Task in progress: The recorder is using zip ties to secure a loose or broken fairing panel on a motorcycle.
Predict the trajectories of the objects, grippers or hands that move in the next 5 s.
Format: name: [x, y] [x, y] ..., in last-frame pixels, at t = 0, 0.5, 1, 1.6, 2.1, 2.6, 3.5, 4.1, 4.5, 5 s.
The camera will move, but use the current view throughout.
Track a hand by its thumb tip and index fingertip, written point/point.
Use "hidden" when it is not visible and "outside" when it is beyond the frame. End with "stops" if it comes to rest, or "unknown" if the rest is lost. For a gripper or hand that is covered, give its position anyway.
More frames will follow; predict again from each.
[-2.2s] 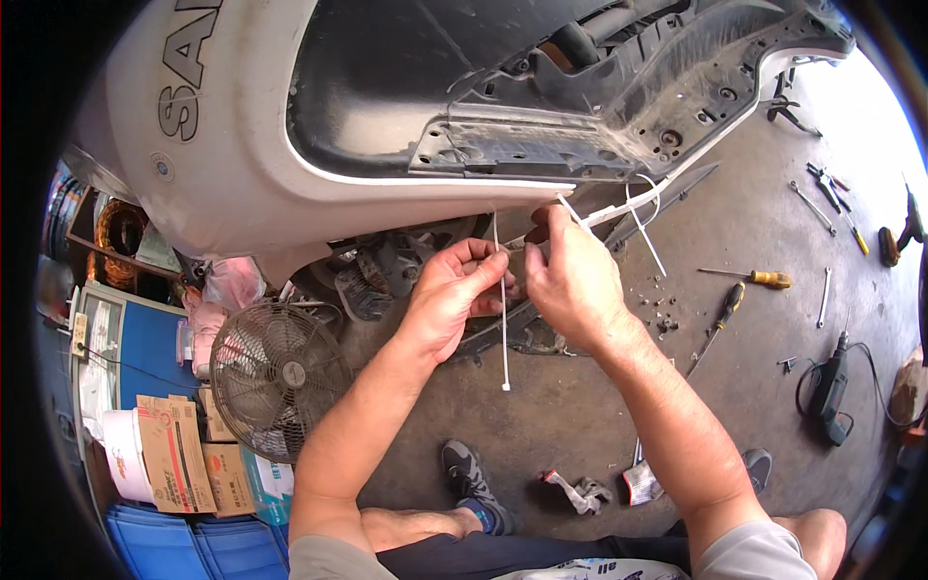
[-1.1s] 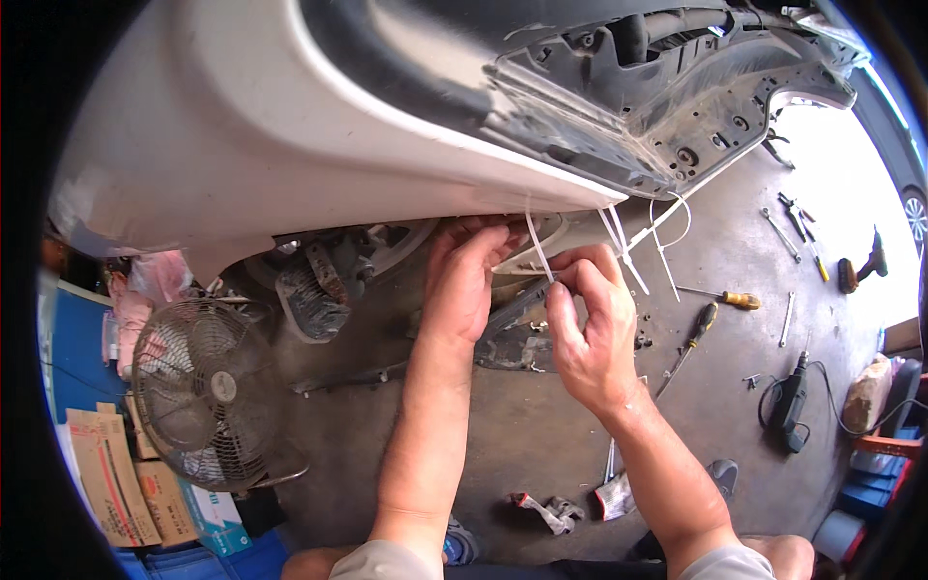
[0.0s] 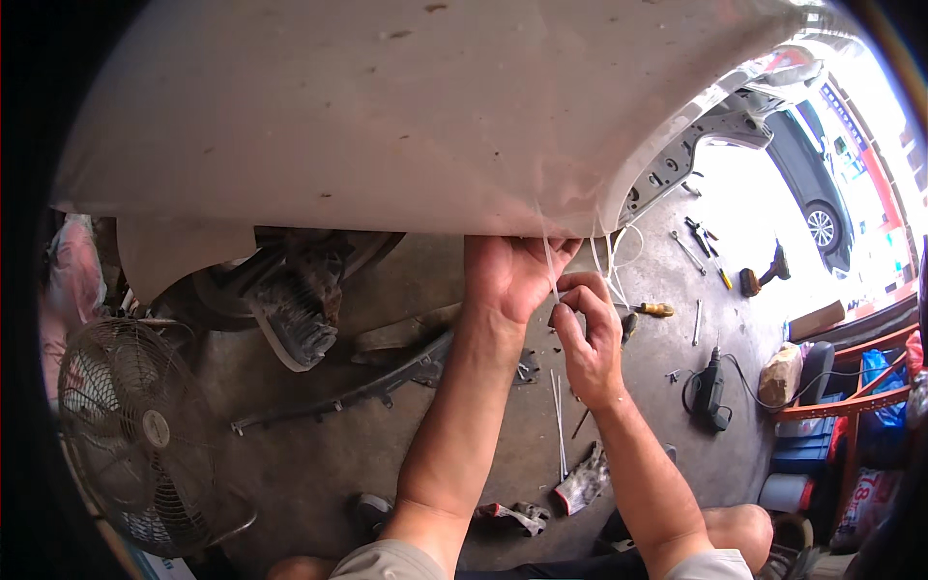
white zip tie: [550, 267] [552, 267] [551, 264] [547, 252] [547, 254] [544, 258] [540, 262] [545, 255] [551, 250] [561, 248]
left hand: [494, 185]/[539, 168] [494, 196]/[523, 185] [489, 191]/[528, 179] [487, 190]/[523, 181] [510, 211]/[532, 207] [534, 223]/[538, 211] [533, 239]/[539, 231] [509, 232]/[518, 232] stops
right hand: [562, 311]/[564, 317] [558, 310]/[561, 313] [555, 302]/[558, 303] [551, 273]/[552, 280] [553, 276]/[557, 283] [555, 287]/[563, 288] [550, 293]/[560, 293] [555, 282]/[562, 286] [557, 277]/[562, 273] [564, 272]/[566, 268]

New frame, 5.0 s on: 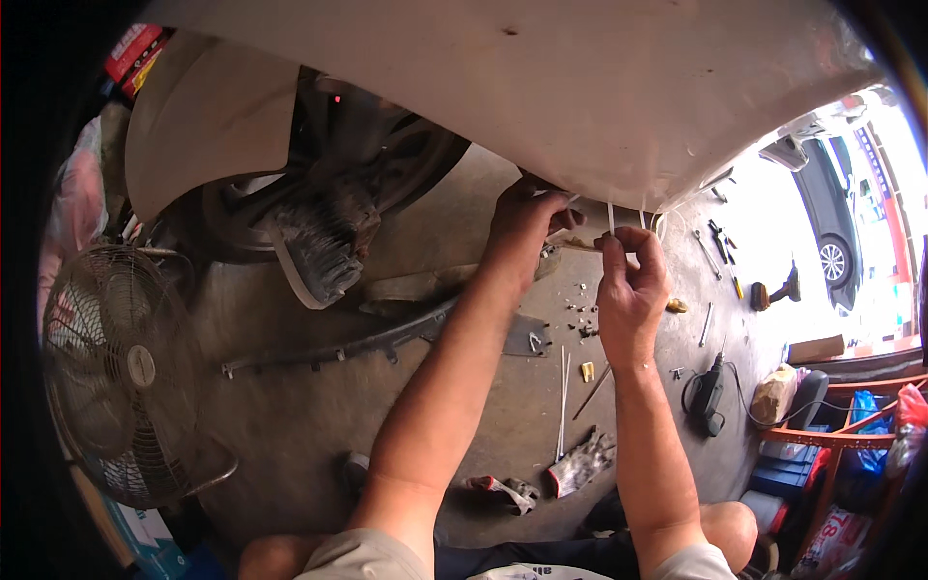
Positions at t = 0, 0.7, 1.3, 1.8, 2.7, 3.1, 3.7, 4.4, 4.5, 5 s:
white zip tie: [610, 219] [612, 226] [602, 241] [605, 241] [623, 206] [626, 216] [617, 212] [610, 213] stops
left hand: [565, 193]/[567, 196] [598, 214]/[590, 185] [594, 228]/[574, 192] [593, 218]/[581, 201] [597, 200]/[595, 178] [594, 206]/[599, 190] [593, 206]/[595, 179] [589, 210]/[588, 193] stops
right hand: [611, 243]/[614, 240] [612, 262]/[615, 252] [605, 279]/[621, 270] [609, 275]/[620, 267] [634, 241]/[638, 234] [635, 245]/[637, 239] [630, 247]/[634, 243] [618, 248]/[626, 242] stops

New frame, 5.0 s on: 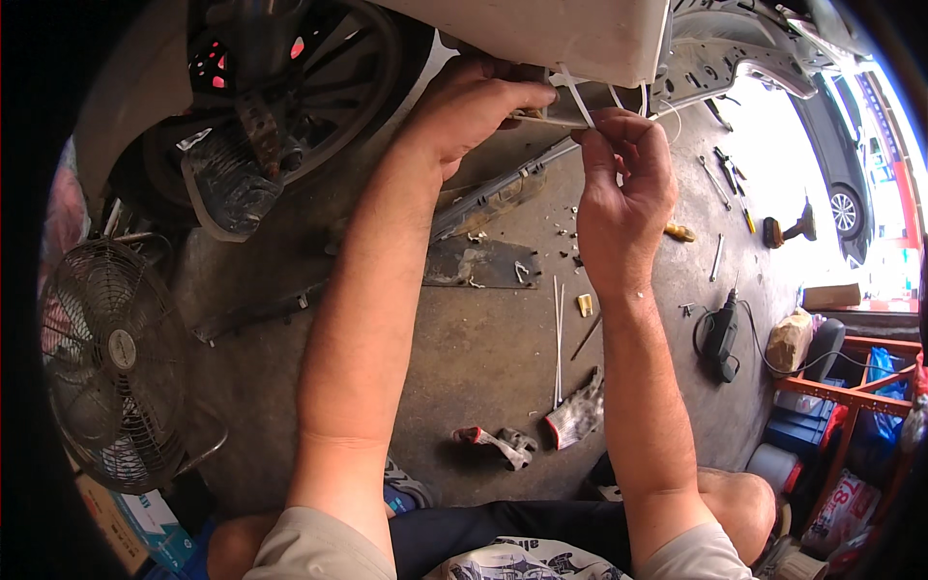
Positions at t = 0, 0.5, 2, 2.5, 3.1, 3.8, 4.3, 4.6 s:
white zip tie: [577, 99] [575, 101] [622, 110] [613, 115] [613, 120] [611, 118] [589, 134] [571, 140]
left hand: [553, 92]/[551, 75] [546, 85]/[550, 78] [558, 124]/[573, 128] [554, 131]/[570, 139] [551, 132]/[570, 142] [552, 139]/[567, 143] [557, 142]/[566, 142] [560, 146]/[568, 142]
right hand: [591, 137]/[602, 130] [589, 140]/[601, 134] [622, 145]/[599, 164] [593, 158]/[588, 163] [592, 161]/[592, 158] [592, 157]/[591, 155] [588, 144]/[594, 138] [576, 163]/[568, 175]

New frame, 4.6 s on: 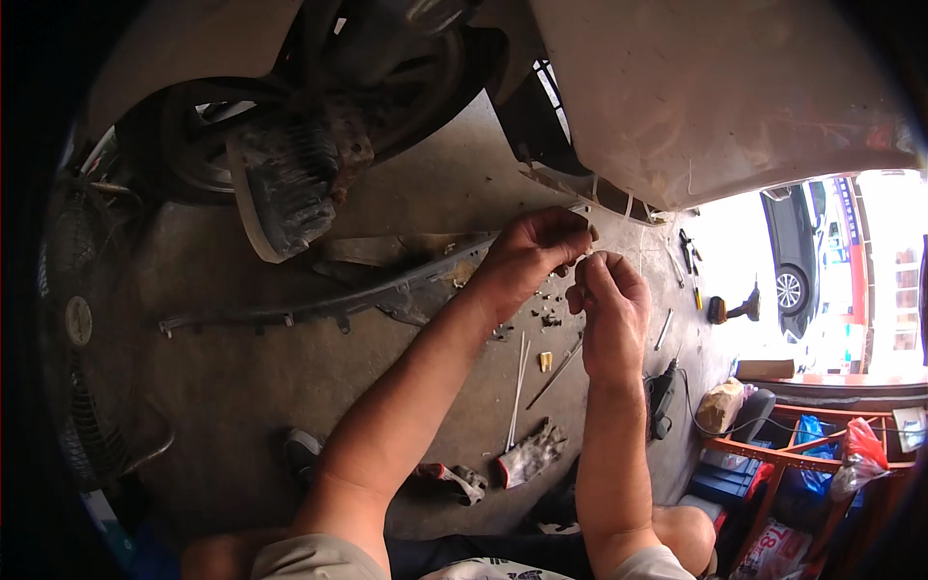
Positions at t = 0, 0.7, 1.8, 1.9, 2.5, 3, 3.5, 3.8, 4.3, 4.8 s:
white zip tie: [593, 232] [608, 251] [604, 188] stops
white zip tie: [518, 394] [518, 394] [527, 405] [533, 384] [538, 303] [546, 286] [556, 259] [553, 251] [518, 247] [505, 202]
white zip tie: [515, 390] [515, 390] [515, 390] [520, 389] [499, 379] stops
left hand: [588, 239]/[593, 236] [594, 243]/[600, 258] [505, 212]/[508, 216] [499, 212]/[502, 216] [507, 216]/[509, 221] [533, 172]/[543, 183] [533, 196]/[536, 197] [542, 203]/[542, 179] [526, 192]/[527, 194] [523, 164]/[533, 163]
right hand: [597, 257]/[585, 264] [613, 272]/[594, 263] [535, 379]/[540, 379] [540, 373]/[543, 375] [542, 323]/[542, 319] [560, 306]/[559, 302] [560, 284]/[559, 282] [562, 272]/[559, 270] [538, 239]/[532, 241] [534, 191]/[520, 191]

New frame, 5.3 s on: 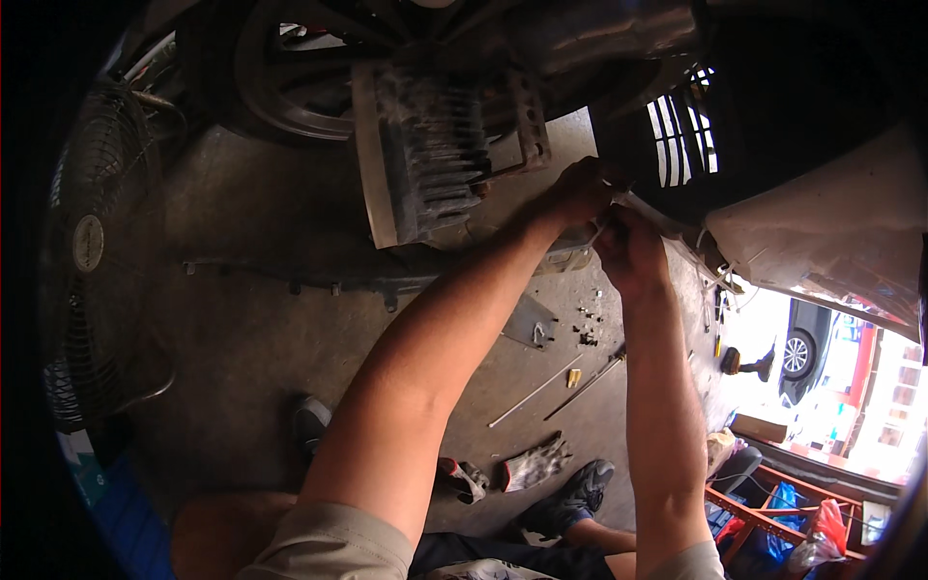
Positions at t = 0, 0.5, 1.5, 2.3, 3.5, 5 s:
white zip tie: [599, 232] [603, 233] [614, 260] [611, 252] [615, 217] [634, 203]
left hand: [619, 186]/[626, 181] [632, 185]/[625, 181] [618, 189]/[597, 173] [610, 184]/[610, 188] [632, 186]/[629, 200] [630, 206]/[618, 202]
right hand: [616, 210]/[610, 195] [616, 206]/[614, 204] [624, 220]/[616, 229] [626, 207]/[623, 217] [607, 240]/[618, 220] [631, 252]/[639, 215]

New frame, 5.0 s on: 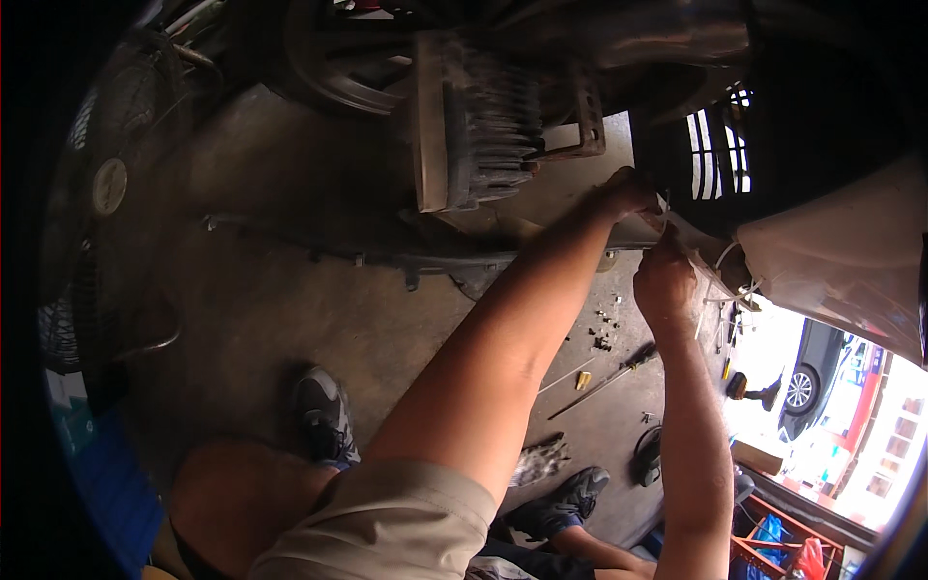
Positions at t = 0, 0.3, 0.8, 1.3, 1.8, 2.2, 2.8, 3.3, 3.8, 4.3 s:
left hand: [660, 214]/[649, 209] [661, 211]/[649, 204] [661, 215]/[666, 195] [665, 220]/[680, 195] [652, 214]/[663, 185] [649, 214]/[655, 190] [661, 213]/[651, 209] [658, 207]/[652, 206] [668, 211]/[657, 207] [655, 210]/[648, 209]

